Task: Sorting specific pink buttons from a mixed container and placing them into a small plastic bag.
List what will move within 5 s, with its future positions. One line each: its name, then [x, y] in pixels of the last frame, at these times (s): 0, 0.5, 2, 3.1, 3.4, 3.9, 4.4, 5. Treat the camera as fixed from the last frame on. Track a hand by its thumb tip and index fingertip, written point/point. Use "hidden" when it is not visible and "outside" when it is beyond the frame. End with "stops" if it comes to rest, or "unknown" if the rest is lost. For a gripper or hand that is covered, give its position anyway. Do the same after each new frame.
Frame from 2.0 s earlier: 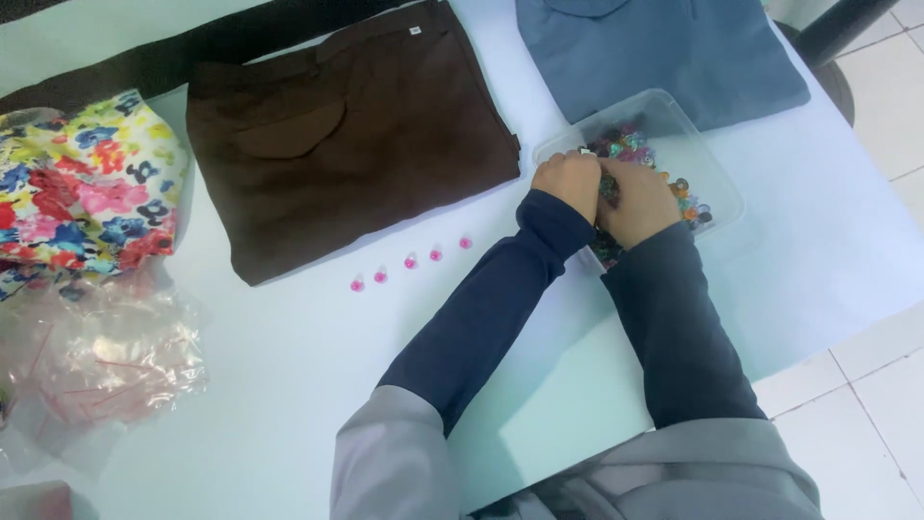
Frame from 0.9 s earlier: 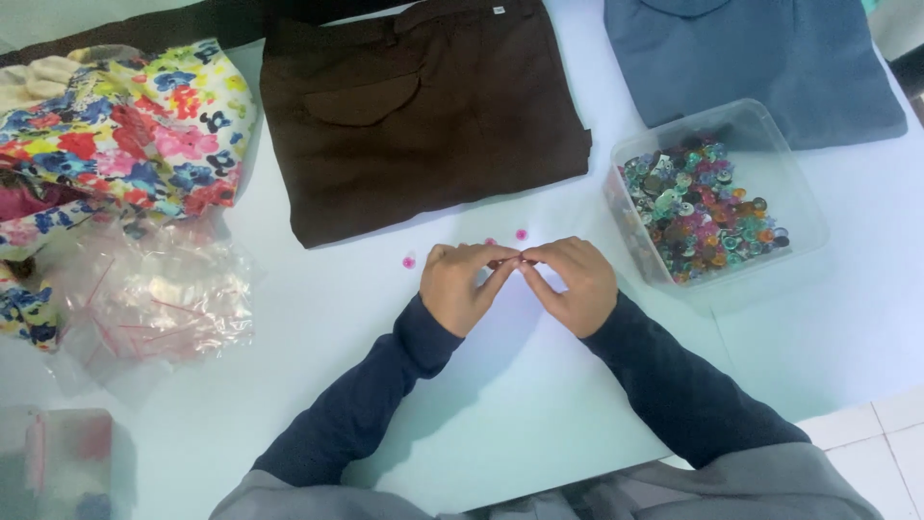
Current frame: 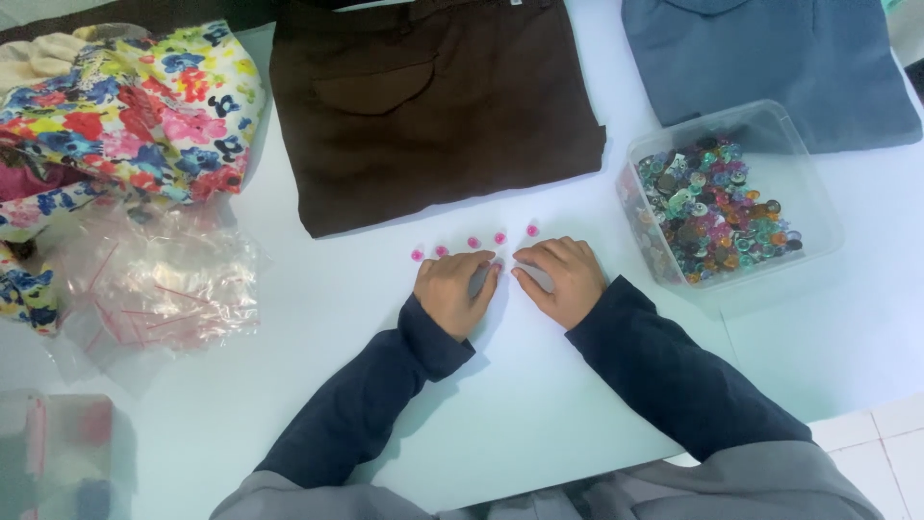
pink button: hidden hidden [732, 200] [550, 246] [461, 273] stops
left hand: [496, 269]/[493, 259] [625, 248]/[639, 219] [715, 216]/[724, 197] [545, 254]/[549, 245] [459, 277]/[458, 271] [462, 278]/[460, 266] [460, 278]/[456, 267] [455, 287]/[452, 272]
right hand: [513, 270]/[513, 260] [673, 221]/[664, 210] [744, 201]/[725, 184] [554, 250]/[552, 241] [466, 273]/[461, 268] [480, 273]/[481, 255] [482, 265]/[480, 255] [469, 279]/[467, 259]

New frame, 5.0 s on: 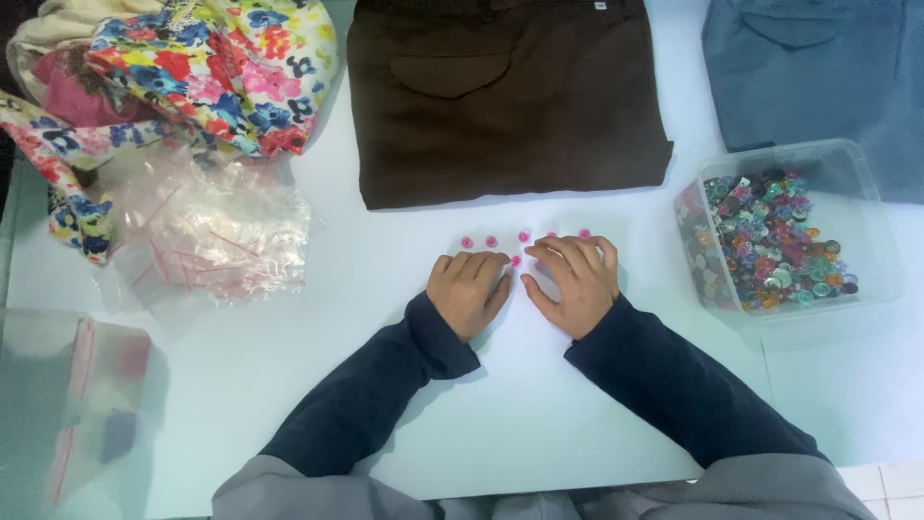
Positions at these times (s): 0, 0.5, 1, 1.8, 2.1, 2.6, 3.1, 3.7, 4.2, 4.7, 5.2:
small clear zip bag: hidden hidden hidden hidden hidden [311, 258] [300, 262] [308, 259] [336, 270] [431, 256] [494, 273]
left hand: [507, 278]/[506, 263] [445, 332]/[436, 310] [312, 324]/[277, 296] [268, 251]/[260, 249] [273, 256]/[272, 258] [305, 266]/[314, 268] [298, 260]/[303, 258] [245, 255]/[250, 253] [345, 288]/[319, 251] [449, 264]/[441, 284] [502, 287]/[500, 275]
right hand: [524, 272]/[526, 251] [456, 341]/[449, 314] [344, 331]/[330, 293] [284, 246]/[277, 224] [291, 241]/[275, 238] [326, 271]/[302, 247] [312, 278]/[295, 255] [332, 244]/[318, 240] [365, 253]/[349, 252] [446, 279]/[461, 245] [516, 263]/[537, 244]

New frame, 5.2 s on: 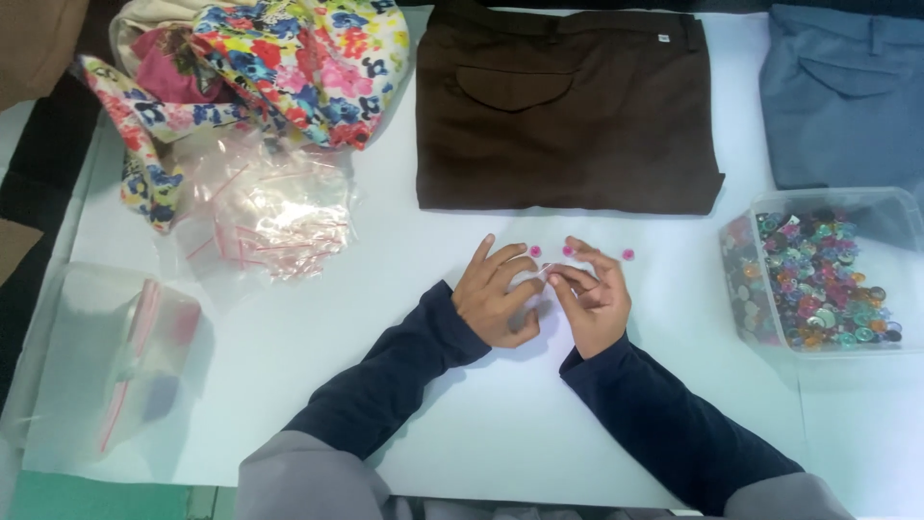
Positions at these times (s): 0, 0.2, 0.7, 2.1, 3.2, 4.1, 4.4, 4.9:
small clear zip bag: [531, 286] [524, 292] [530, 274] [535, 268] [528, 298] [525, 302] [516, 292] [476, 257]
pink button: [510, 250] [510, 250] [510, 250] [510, 250] [510, 250] [510, 250] [510, 250] [519, 268]
left hand: [537, 300]/[536, 289] [526, 291]/[518, 265] [513, 269]/[508, 248] [492, 260]/[501, 252] [546, 309]/[545, 277] [543, 314]/[540, 281] [536, 310]/[526, 269] [497, 273]/[465, 216]
right hand: [554, 278]/[576, 262] [554, 281]/[564, 270] [565, 274]/[568, 268] [588, 273]/[589, 266] [542, 300]/[550, 285] [526, 322]/[524, 303] [535, 335]/[530, 300] [509, 275]/[498, 260]

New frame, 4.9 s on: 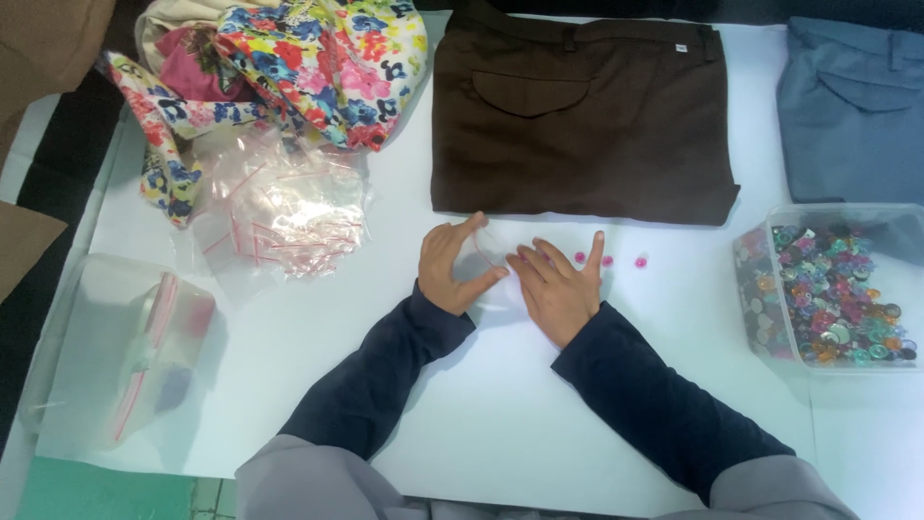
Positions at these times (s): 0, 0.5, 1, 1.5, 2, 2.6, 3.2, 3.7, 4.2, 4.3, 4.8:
small clear zip bag: [488, 254] [515, 291] [476, 251] [511, 274] [500, 264] [557, 281] [545, 255] [556, 275] [534, 252] [534, 252] [560, 288]
pink button: [532, 269] [539, 287] [476, 259] hidden hidden hidden hidden hidden hidden hidden hidden
pink button: [548, 254] [548, 254] [554, 268] [559, 282] hidden hidden hidden hidden hidden hidden hidden
pink button: [579, 257] [579, 257] [579, 257] [579, 257] [579, 257] [579, 257] [583, 255] [610, 278] hidden hidden hidden
left hand: [508, 271]/[478, 214] [539, 311]/[537, 262] [499, 263]/[474, 217] [535, 304]/[526, 239] [525, 285]/[502, 232] [587, 306]/[577, 248] [567, 271]/[543, 225] [583, 300]/[573, 244] [558, 270]/[533, 227] [558, 269]/[535, 226] [582, 315]/[583, 263]
right hand: [520, 273]/[510, 258] [534, 289]/[540, 284] [540, 271]/[539, 254] [553, 282]/[559, 280] [569, 266]/[571, 253] [590, 273]/[590, 266] [588, 275]/[582, 250] [606, 279]/[614, 275] [595, 278]/[587, 265] [593, 282]/[582, 274] [587, 297]/[587, 284]

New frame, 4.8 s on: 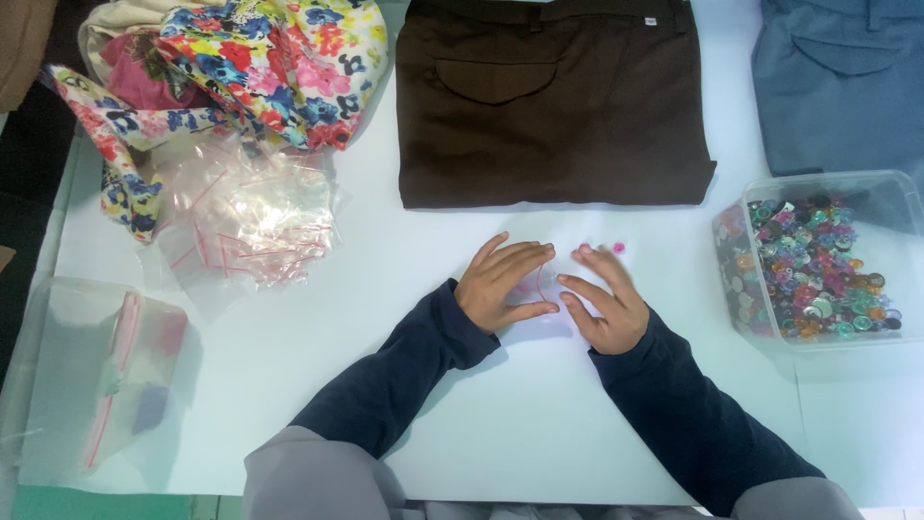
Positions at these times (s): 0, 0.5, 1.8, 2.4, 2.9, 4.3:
small clear zip bag: [534, 282] [500, 249] [491, 252] [540, 291] [534, 281] [554, 250]
pink button: [619, 247] [619, 247] hidden [579, 286] hidden hidden
left hand: [558, 308]/[555, 254] [531, 266]/[498, 218] [519, 260]/[486, 214] [566, 319]/[562, 263] [560, 302]/[546, 257] [546, 277]/[549, 265]
right hand: [560, 289]/[559, 277] [576, 268]/[563, 257] [594, 255]/[584, 232] [577, 293]/[585, 269] [545, 303]/[549, 298] [571, 275]/[567, 266]

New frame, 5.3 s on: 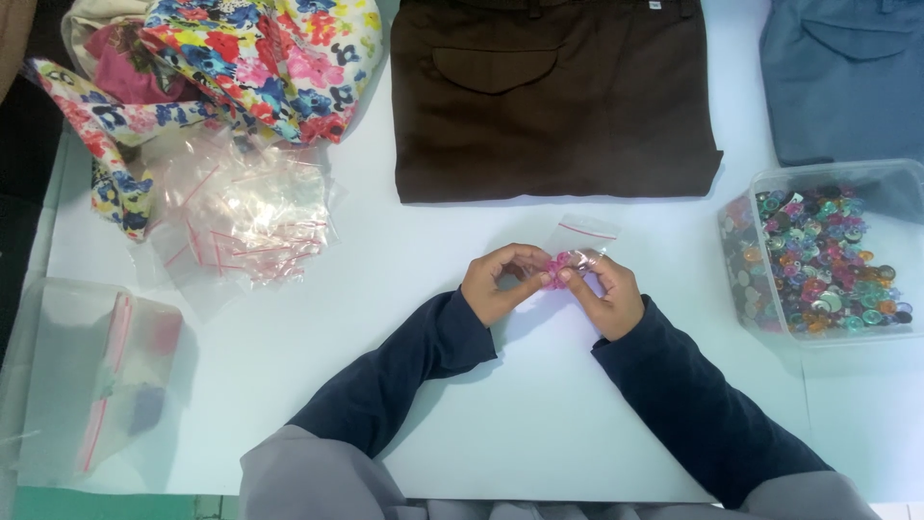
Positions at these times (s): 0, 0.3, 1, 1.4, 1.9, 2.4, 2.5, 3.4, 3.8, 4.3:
small clear zip bag: [573, 251] [578, 252] [574, 251] [578, 256] [574, 245] [570, 245] [570, 245] [568, 239] [567, 248] [548, 273]
left hand: [551, 278]/[549, 258] [556, 292]/[551, 259] [549, 279]/[548, 257] [552, 282]/[552, 256] [538, 262]/[543, 253] [542, 266]/[541, 259] [541, 266]/[542, 258] [544, 278]/[542, 255] [547, 276]/[544, 265] [537, 268]/[539, 261]
right hand: [557, 269]/[557, 267] [565, 267]/[565, 266] [562, 274]/[561, 261] [573, 260]/[561, 263] [567, 268]/[565, 257] [559, 275]/[556, 258] [558, 274]/[557, 257] [568, 265]/[565, 246] [580, 260]/[568, 249] [562, 272]/[555, 263]

